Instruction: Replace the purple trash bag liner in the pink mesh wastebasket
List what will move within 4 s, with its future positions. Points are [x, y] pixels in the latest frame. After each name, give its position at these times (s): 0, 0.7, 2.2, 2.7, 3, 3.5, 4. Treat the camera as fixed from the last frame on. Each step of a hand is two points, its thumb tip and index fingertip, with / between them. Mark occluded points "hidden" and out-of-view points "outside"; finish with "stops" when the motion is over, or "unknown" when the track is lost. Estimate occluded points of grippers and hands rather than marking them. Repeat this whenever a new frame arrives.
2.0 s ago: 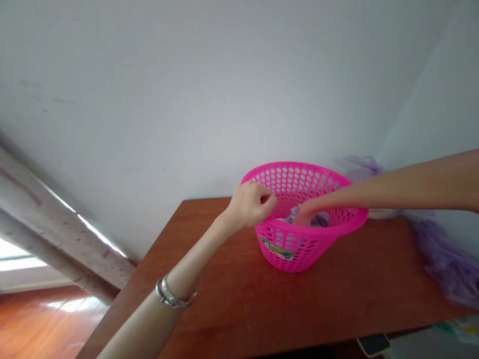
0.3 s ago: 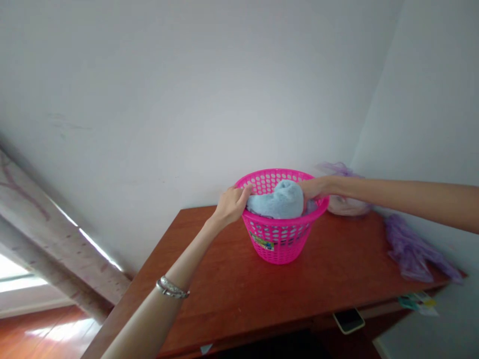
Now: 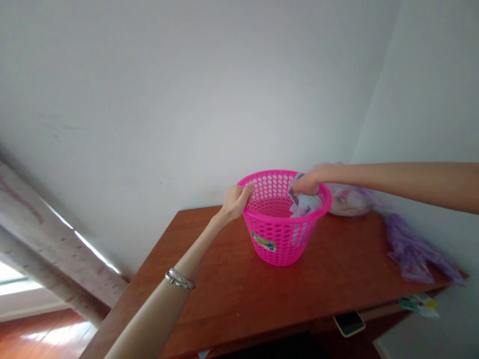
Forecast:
light blue printed cloth: [304, 202] [297, 215] [378, 232] [394, 237] stops
empty purple trash bag: [414, 252] [414, 252] [414, 252] [442, 236] outside hidden hidden
left hand: [251, 182]/[244, 204] [257, 187]/[245, 201] [246, 197]/[232, 208] [245, 199]/[236, 210] [245, 196]/[243, 209] [364, 237]/[403, 215] unknown
right hand: [293, 189]/[295, 188] [289, 185]/[290, 187] [419, 260]/[382, 237] [450, 236]/[425, 218] unknown

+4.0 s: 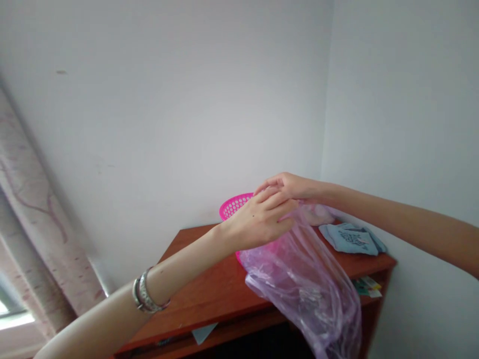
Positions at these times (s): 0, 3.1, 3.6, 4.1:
empty purple trash bag: [307, 279] [257, 154] [255, 196] [253, 204]
left hand: [290, 220]/[290, 223] [178, 136]/[183, 140] [222, 190]/[231, 183] [218, 216]/[227, 210]

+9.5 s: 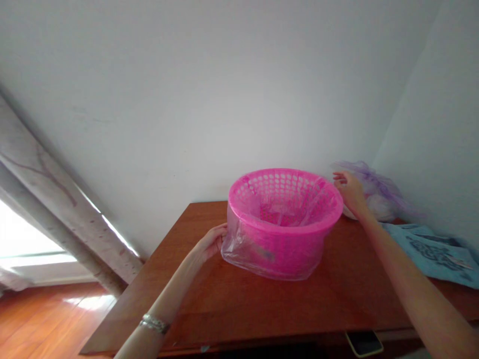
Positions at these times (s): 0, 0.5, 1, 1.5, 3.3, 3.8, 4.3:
empty purple trash bag: [281, 221] [279, 225] [284, 225] [277, 235] [280, 222] [278, 221] [275, 223]
left hand: [232, 233]/[236, 225] [214, 212]/[212, 199] [249, 227]/[255, 215] [210, 216]/[204, 204] unknown
right hand: [334, 179]/[331, 172] [253, 189]/[234, 178] [276, 185]/[262, 169] [292, 178]/[278, 155] [332, 255]/[335, 255] unknown

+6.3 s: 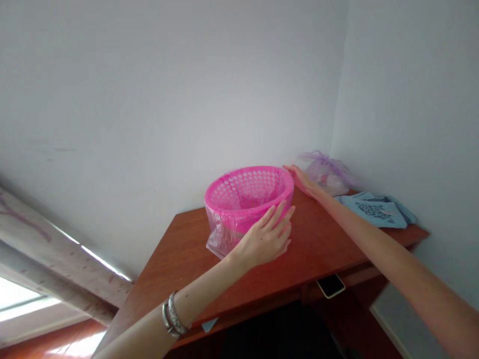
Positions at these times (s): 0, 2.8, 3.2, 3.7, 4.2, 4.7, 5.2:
empty purple trash bag: [242, 214] [256, 220] [257, 221] [255, 218] [252, 223] stops
left hand: [286, 244]/[291, 226] [228, 179]/[228, 183] [229, 174]/[225, 183] [221, 172]/[221, 178] [259, 229]/[274, 215] [229, 266]/[240, 244] [228, 242]/[231, 241]

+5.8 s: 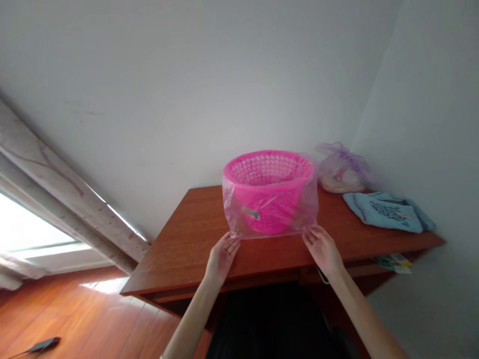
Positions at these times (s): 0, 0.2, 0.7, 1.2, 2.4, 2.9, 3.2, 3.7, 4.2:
empty purple trash bag: [270, 199] [268, 199] [266, 196] [264, 194] [271, 179] [269, 174] [267, 173] [267, 175] [267, 178]
left hand: [231, 240]/[229, 232] [243, 240]/[234, 219] [236, 222]/[240, 219] [228, 226]/[235, 223] [243, 165]/[232, 175] [234, 154]/[227, 164] [230, 155]/[218, 161] unknown
right hand: [312, 232]/[314, 228] [312, 231]/[311, 227] [301, 216]/[297, 211] [300, 216]/[296, 211] [317, 169]/[322, 178] [308, 155]/[312, 162] [302, 150]/[304, 154] unknown

